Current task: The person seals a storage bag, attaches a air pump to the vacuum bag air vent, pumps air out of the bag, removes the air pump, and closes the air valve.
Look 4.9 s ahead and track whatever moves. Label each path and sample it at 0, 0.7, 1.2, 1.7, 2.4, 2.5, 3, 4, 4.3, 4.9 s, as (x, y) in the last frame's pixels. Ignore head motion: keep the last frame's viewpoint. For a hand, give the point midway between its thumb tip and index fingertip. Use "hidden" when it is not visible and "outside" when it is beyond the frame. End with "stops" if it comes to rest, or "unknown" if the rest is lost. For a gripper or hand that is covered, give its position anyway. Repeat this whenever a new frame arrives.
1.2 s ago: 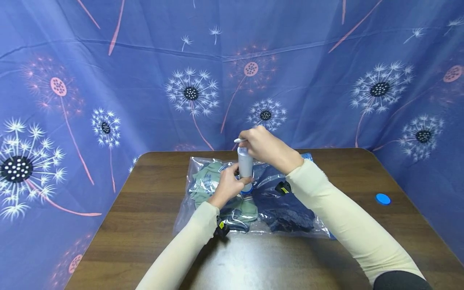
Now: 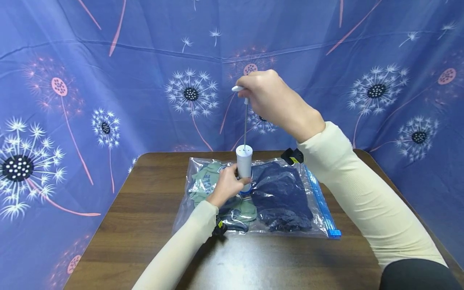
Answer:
right hand: (242, 90) (243, 138) (244, 145) (244, 134) (244, 102) (244, 106) (243, 143) (242, 148) (243, 145) (240, 107)

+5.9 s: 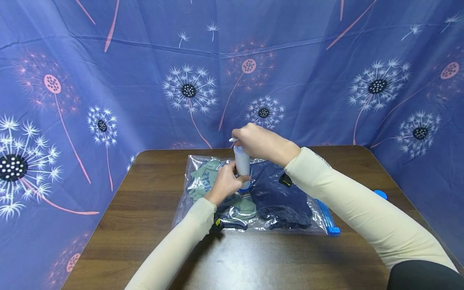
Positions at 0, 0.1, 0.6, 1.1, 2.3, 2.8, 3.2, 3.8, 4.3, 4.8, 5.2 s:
right hand: (239, 143) (239, 144) (243, 144) (241, 141) (237, 120) (238, 144) (239, 143) (240, 144) (240, 131) (241, 101) (242, 125)

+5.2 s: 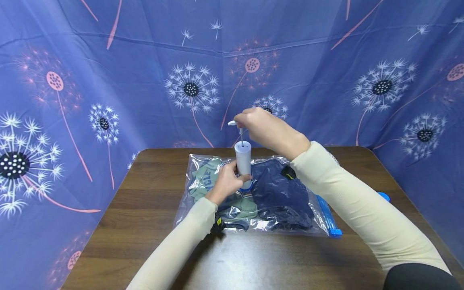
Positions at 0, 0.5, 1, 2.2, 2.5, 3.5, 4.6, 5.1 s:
right hand: (245, 125) (246, 143) (244, 145) (242, 110) (241, 103) (246, 144) (245, 145) (243, 115)

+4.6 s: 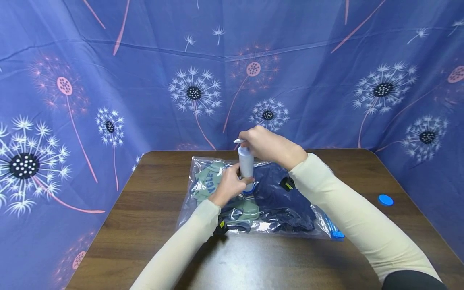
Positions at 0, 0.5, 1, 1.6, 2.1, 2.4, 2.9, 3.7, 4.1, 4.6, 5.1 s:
right hand: (246, 147) (243, 117) (243, 107) (247, 146) (248, 147) (247, 147) (248, 145) (243, 101) (247, 127) (246, 145) (245, 145)

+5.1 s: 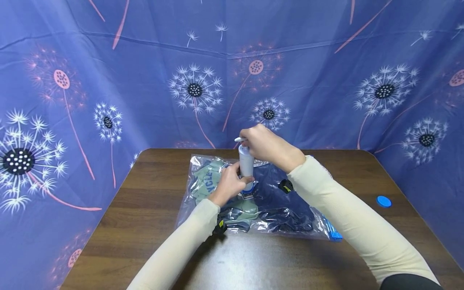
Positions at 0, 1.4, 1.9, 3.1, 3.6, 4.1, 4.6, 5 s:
right hand: (247, 144) (249, 140) (247, 107) (246, 143) (248, 144) (248, 144) (252, 138) (248, 107)

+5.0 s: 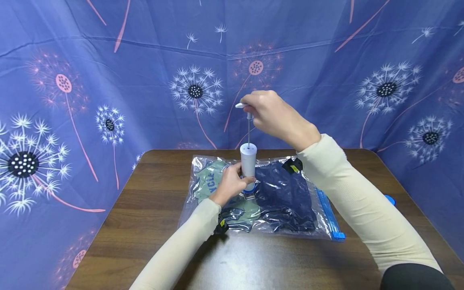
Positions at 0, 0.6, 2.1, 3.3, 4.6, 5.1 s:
right hand: (247, 108) (248, 137) (251, 146) (249, 133) (248, 141) (249, 145)

